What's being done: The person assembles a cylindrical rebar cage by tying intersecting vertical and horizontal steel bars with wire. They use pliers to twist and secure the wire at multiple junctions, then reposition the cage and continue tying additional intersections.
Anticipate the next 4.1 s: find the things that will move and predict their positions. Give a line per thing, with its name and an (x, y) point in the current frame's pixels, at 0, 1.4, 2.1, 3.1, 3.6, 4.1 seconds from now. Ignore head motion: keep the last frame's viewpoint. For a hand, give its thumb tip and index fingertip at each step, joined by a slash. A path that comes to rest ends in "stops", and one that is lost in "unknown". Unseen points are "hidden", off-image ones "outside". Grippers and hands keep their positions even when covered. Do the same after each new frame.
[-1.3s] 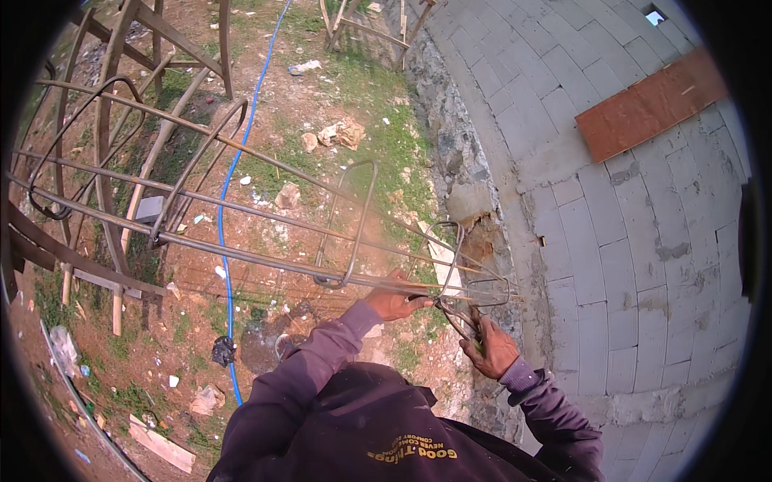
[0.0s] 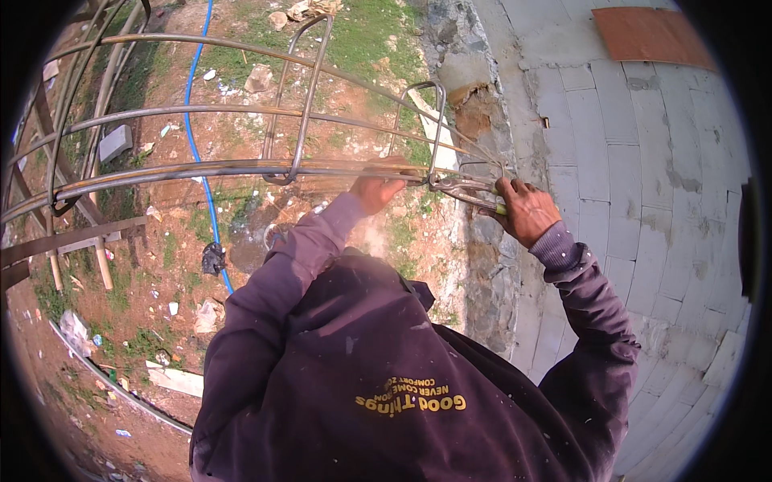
pliers with yellow-green handles: (468, 195) (449, 243) (431, 245) (461, 226) (442, 226) (427, 218)
long steel rebar cage: (235, 120) (280, 101) (271, 101) (271, 92) (269, 91) (261, 86)
left hand: (409, 178)/(412, 167) (396, 93)/(400, 116) (383, 94)/(382, 111) (382, 91)/(388, 111) stops
right hand: (490, 211)/(502, 182) (460, 237)/(430, 261) (437, 259)/(423, 264) (466, 257)/(486, 234) (443, 266)/(452, 249) (424, 259)/(430, 238)

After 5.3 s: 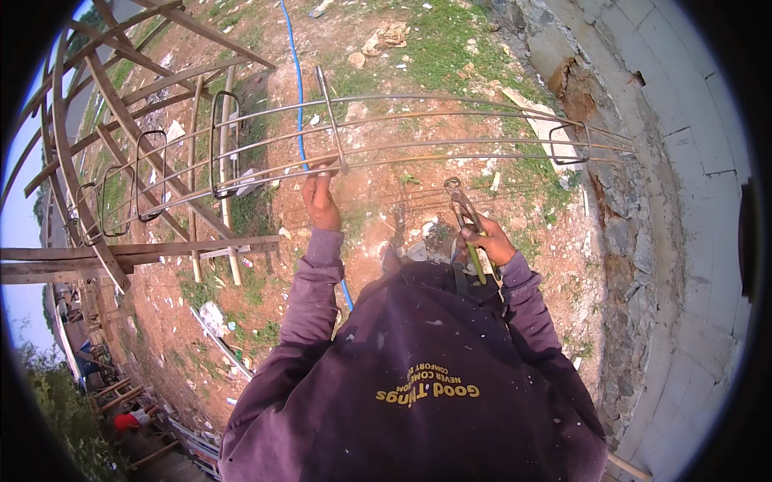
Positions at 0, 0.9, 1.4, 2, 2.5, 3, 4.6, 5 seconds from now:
pliers with yellow-green handles: (468, 224) (511, 207) (325, 126) (339, 156) (327, 182) stops
long steel rebar cage: (302, 135) (102, 224) stops
left hand: (323, 167)/(329, 157) (367, 259)/(359, 258) (412, 351)/(412, 347) (379, 356)/(379, 354) (393, 335)/(398, 334) (446, 355)/(443, 353) (280, 394)/(287, 386) (265, 431)/(264, 424)
right hand: (461, 231)/(455, 217) (505, 207)/(502, 200) (311, 104)/(310, 100) (305, 136)/(336, 112) (327, 225)/(331, 207) (373, 312)/(370, 303) (190, 355)/(192, 355) (250, 390)/(246, 390)

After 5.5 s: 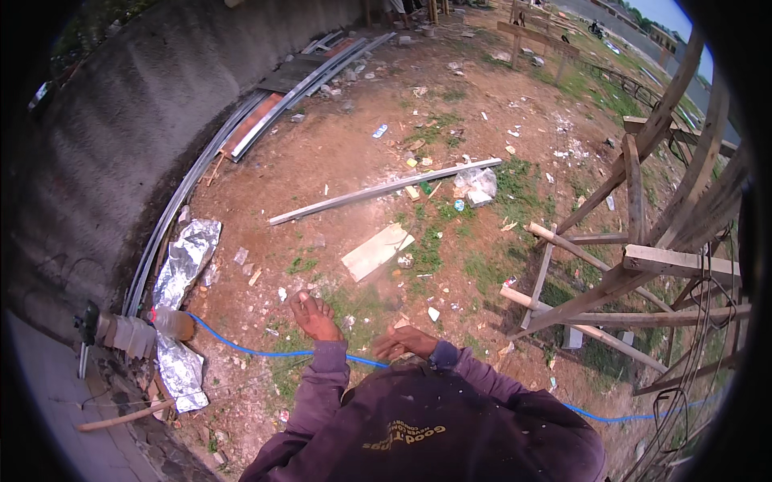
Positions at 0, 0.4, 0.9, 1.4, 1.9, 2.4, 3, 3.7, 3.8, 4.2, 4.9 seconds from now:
thin tie wire: (350, 323) (403, 280) (353, 290) (374, 351) (389, 404) outside outside hidden hidden hidden outside
left hand: (306, 295)/(311, 294) (403, 340)/(405, 338) (333, 296)/(342, 284) (372, 333)/(385, 331) (362, 323)/(376, 321) outside unknown
right hand: (384, 326)/(371, 338) (417, 257)/(403, 259) (364, 302)/(365, 319) (377, 355)/(365, 368) (406, 460)/(404, 452) outside outside outside outside outside outside

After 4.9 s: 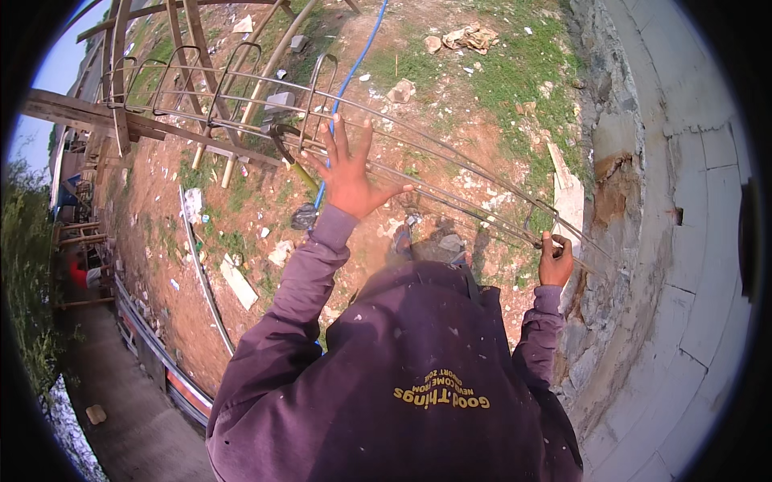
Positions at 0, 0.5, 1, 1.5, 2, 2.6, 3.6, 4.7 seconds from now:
rectangular steel stirrup: (540, 223) (526, 210) (474, 170) (451, 173) (440, 164) (434, 143) (451, 178) (451, 181)
thin tie wire: (482, 223) (472, 219) (430, 199) (424, 190) (418, 190) (407, 202) (408, 218) (381, 217)
left hand: (410, 190)/(367, 121) (407, 177)/(393, 159) (409, 178)/(412, 165) (408, 178)/(403, 171) (402, 190)/(405, 182) (404, 199)/(405, 188) (405, 208)/(401, 199) (403, 203)/(400, 191)
right hand: (546, 235)/(552, 240) (514, 214)/(518, 218) (449, 199)/(457, 199) (435, 188)/(438, 189) (419, 194)/(424, 188) (415, 211)/(416, 205) (426, 250)/(429, 237) (369, 238)/(367, 234)

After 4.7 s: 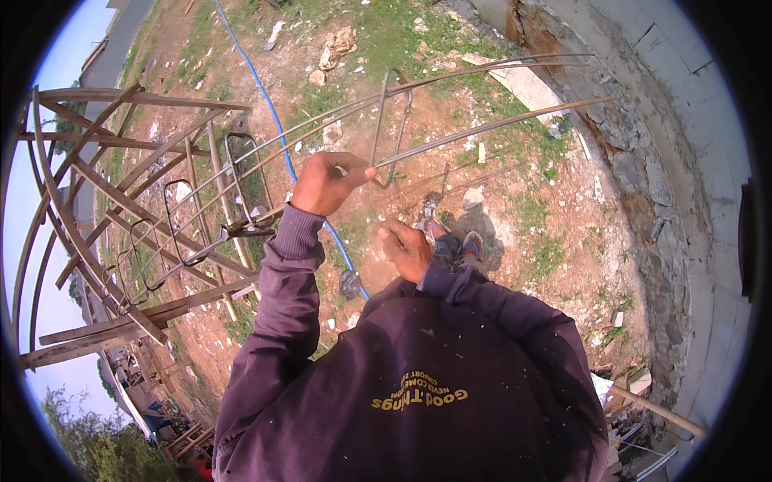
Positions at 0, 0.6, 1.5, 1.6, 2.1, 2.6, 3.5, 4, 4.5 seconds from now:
rectangular steel stirrup: (391, 127) (392, 132) (398, 132) (397, 130) (353, 126) (362, 132) (365, 123) (363, 118) (372, 134)
thin tie wire: (372, 202) (369, 189) (388, 190) (388, 186) (388, 180) (394, 184) (386, 155) stops
left hand: (373, 173)/(364, 170) (375, 176)/(357, 173) (383, 178)/(370, 178) (382, 176)/(369, 176) (384, 167)/(369, 177) (383, 164)/(369, 174) (387, 165)/(368, 175) (375, 152)/(357, 163) (374, 157)/(359, 166)
right hand: (381, 229)/(378, 229) (367, 196)/(361, 202) (385, 192)/(388, 190) (387, 192)/(391, 185) (390, 184)/(391, 178) (390, 209)/(394, 203) (385, 140)/(390, 131) (403, 187)/(393, 160) (399, 168)/(388, 150)

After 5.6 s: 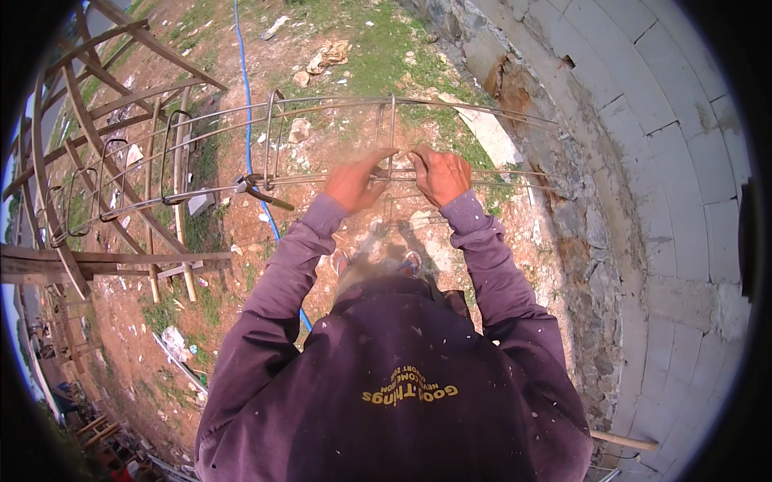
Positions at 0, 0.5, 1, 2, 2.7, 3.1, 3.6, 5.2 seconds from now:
pliers with yellow-green handles: (263, 195) (263, 195) (256, 178) (459, 175) (436, 189) (438, 210) (438, 200) (434, 215)
long steel rebar cage: (271, 142) (267, 134) (271, 131) (270, 139) (210, 160) (233, 132) (235, 128) (248, 163)
rectangular steel stirrup: (387, 139) (387, 125) (387, 127) (397, 127) (404, 113) (405, 131) (403, 111) (406, 135)
left hand: (384, 184)/(392, 163) (391, 173)/(400, 159) (399, 183)/(395, 173) (389, 179)/(394, 156) (401, 170)/(403, 151) (416, 159)/(411, 157) (420, 150)/(418, 148) (413, 160)/(412, 158)
right hand: (414, 165)/(418, 161) (390, 198)/(399, 210) (259, 190)/(255, 169) (455, 183)/(438, 168) (432, 191)/(441, 186) (421, 187)/(425, 206) (428, 203)/(434, 205) (441, 240)/(452, 217)

